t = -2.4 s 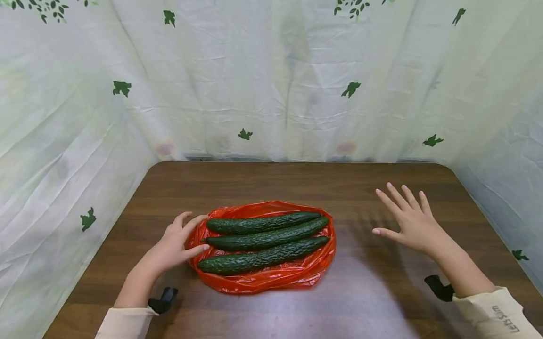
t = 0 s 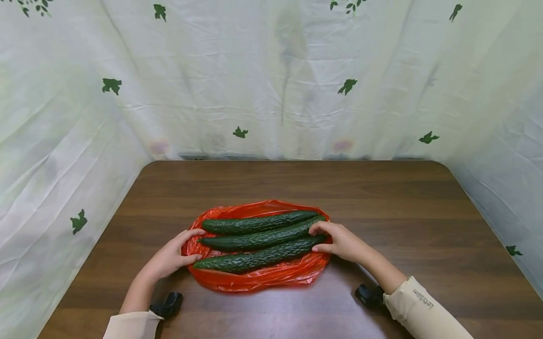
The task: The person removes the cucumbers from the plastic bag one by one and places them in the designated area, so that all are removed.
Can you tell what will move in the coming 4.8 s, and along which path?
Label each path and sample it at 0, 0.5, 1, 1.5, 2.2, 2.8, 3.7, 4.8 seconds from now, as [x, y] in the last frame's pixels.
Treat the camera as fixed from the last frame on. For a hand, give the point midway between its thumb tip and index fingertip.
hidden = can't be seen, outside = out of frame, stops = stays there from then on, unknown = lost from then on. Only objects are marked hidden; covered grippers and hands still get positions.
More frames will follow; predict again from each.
long green cucumber: [261, 258] [262, 259] [262, 259] [262, 259] [261, 256] [260, 256] [302, 232] [394, 210]
right hand: [302, 241] [301, 242] [301, 242] [305, 240] [302, 236] [298, 239] [349, 221] [433, 211]

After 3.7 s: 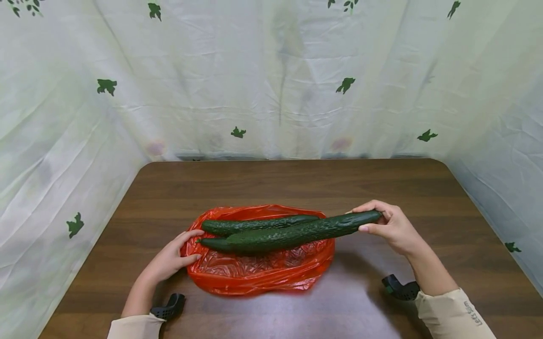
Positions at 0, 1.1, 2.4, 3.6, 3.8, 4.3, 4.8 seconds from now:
long green cucumber: [301, 233] [393, 210] [384, 208] [379, 206] stops
right hand: [349, 221] [432, 210] [421, 201] [410, 190] [400, 188] [356, 195] [315, 210]

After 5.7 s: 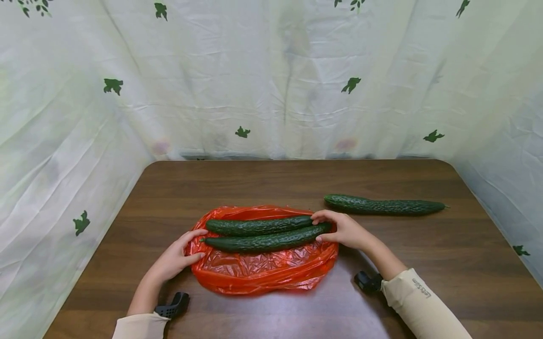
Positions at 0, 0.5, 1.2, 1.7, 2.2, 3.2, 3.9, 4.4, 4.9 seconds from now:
long green cucumber: [269, 243] [270, 244] [269, 246] [271, 243] [283, 237] [363, 223] [407, 235] [406, 231] [403, 224]
right hand: [306, 227] [304, 234] [304, 232] [306, 230] [323, 226] [410, 223] [455, 236] [449, 232] [452, 218]

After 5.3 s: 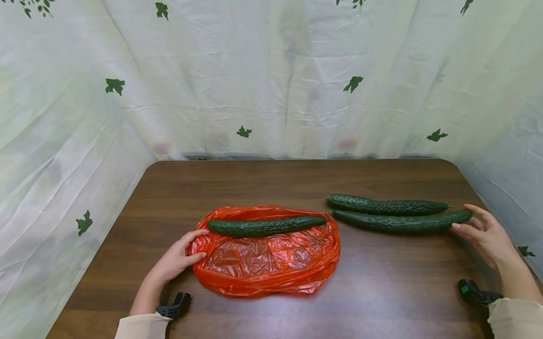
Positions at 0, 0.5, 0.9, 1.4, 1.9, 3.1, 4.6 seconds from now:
right hand: [451, 214] [444, 212] [447, 210] [439, 200] [400, 193] [300, 218] [292, 223]

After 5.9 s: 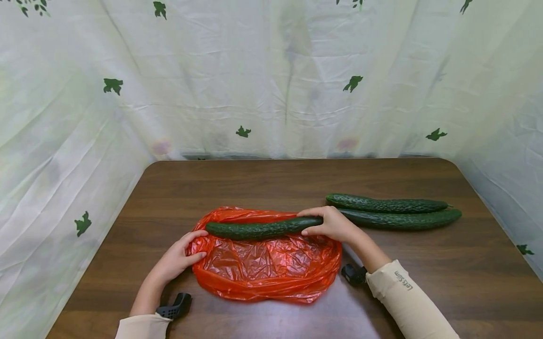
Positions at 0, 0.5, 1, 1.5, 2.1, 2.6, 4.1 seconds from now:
long green cucumber: [265, 230] [269, 227] [282, 226] [307, 225] [355, 230] [394, 239] [408, 243]
right hand: [291, 223] [295, 218] [311, 219] [343, 220] [394, 228] [434, 239] [440, 241]

